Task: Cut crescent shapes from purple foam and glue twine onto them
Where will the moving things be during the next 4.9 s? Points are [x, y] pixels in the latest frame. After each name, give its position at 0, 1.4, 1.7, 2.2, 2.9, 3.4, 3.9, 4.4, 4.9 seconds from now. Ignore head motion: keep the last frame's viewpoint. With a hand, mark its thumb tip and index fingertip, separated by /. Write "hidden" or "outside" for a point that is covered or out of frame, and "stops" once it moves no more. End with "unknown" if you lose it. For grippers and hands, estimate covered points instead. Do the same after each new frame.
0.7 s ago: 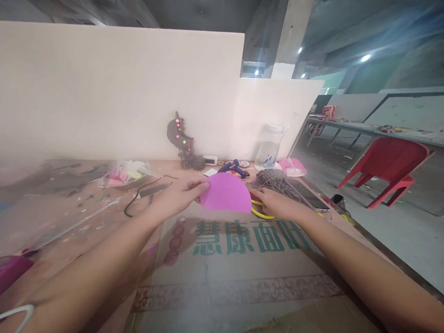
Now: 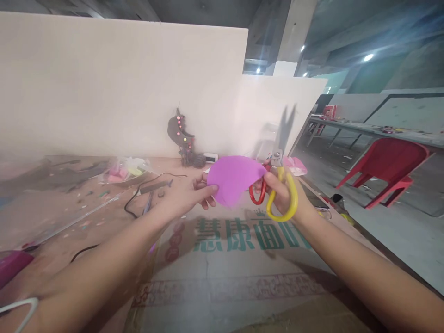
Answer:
purple foam sheet: [234, 179] [201, 137] [217, 158] [219, 164] [218, 167] [202, 140] [226, 180] [207, 175] [209, 176]
scissors with red and yellow handles: [276, 178] [246, 207] [241, 215] [239, 219] [236, 221] [245, 208] [258, 197] [255, 197] [253, 196]
left hand: [221, 187]/[216, 188] [183, 151]/[177, 170] [190, 161]/[175, 176] [193, 164]/[179, 180] [195, 167]/[181, 181] [193, 158]/[187, 175] [228, 199]/[228, 211] [221, 190]/[225, 199] [224, 191]/[225, 197]
right hand: [267, 171]/[265, 167] [237, 218]/[233, 208] [231, 226]/[227, 218] [229, 234]/[228, 223] [227, 236]/[229, 227] [237, 215]/[231, 208] [254, 199]/[242, 197] unknown

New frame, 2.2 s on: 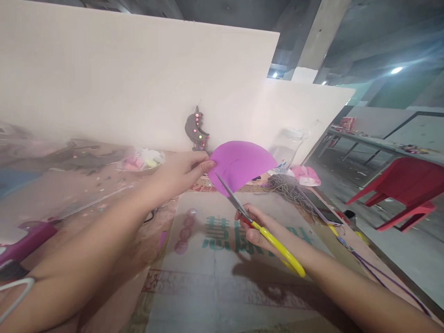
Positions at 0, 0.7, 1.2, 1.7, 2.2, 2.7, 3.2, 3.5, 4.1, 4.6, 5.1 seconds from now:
purple foam sheet: [240, 165] [239, 167] [225, 139] [244, 181] [226, 174] [228, 175] [219, 153] [226, 150] [234, 160] [237, 163] [238, 167]
scissors with red and yellow handles: [252, 222] [249, 223] [259, 212] [278, 202] [275, 201] [272, 200] [269, 199] [256, 211] [250, 220] [250, 221] [248, 224]
left hand: [215, 162]/[199, 175] [216, 164]/[201, 177] [216, 156]/[206, 172] [246, 200]/[244, 212] [240, 190]/[241, 200] [242, 192]/[242, 198] [228, 174]/[221, 174] [206, 150]/[202, 161] [211, 156]/[204, 170] [214, 159]/[205, 172] [216, 161]/[209, 172]
right hand: [245, 234]/[241, 225] [244, 237]/[242, 228] [255, 217]/[245, 210] [275, 204]/[259, 200] unknown

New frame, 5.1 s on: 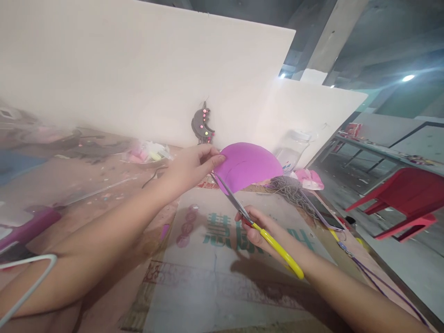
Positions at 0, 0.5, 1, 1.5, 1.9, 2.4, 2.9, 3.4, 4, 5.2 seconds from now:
purple foam sheet: [246, 166] [246, 164] [245, 159] [245, 158] [245, 156] [244, 155] [243, 153] [242, 152] [241, 151] [246, 161]
scissors with red and yellow handles: [253, 223] [253, 223] [256, 219] [257, 220] [259, 219] stops
left hand: [224, 157]/[216, 168] [225, 156]/[219, 166] [224, 154]/[217, 160] [225, 153]/[216, 159] [224, 152]/[216, 159] [224, 152]/[215, 159] [222, 152]/[215, 159] [222, 152]/[214, 159] [221, 152]/[213, 160] [232, 162]/[222, 169]
right hand: [247, 231]/[239, 226] [247, 229]/[240, 226] [250, 225]/[241, 222] [250, 225]/[242, 222] [253, 224]/[244, 221] [253, 225]/[243, 221] [254, 224]/[243, 218] [255, 222]/[245, 219] [254, 219]/[244, 216] [260, 220]/[245, 217]

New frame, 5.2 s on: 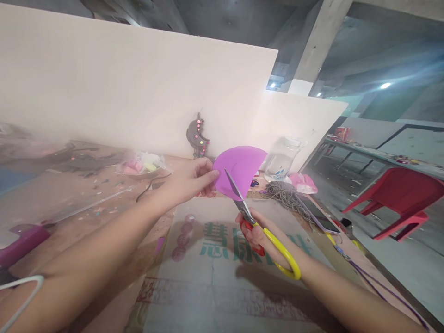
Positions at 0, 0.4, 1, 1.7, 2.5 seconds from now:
left hand: [224, 172]/[215, 179] [222, 172]/[214, 179] [224, 174]/[214, 181] [222, 176]/[217, 183] [227, 179]/[218, 192]

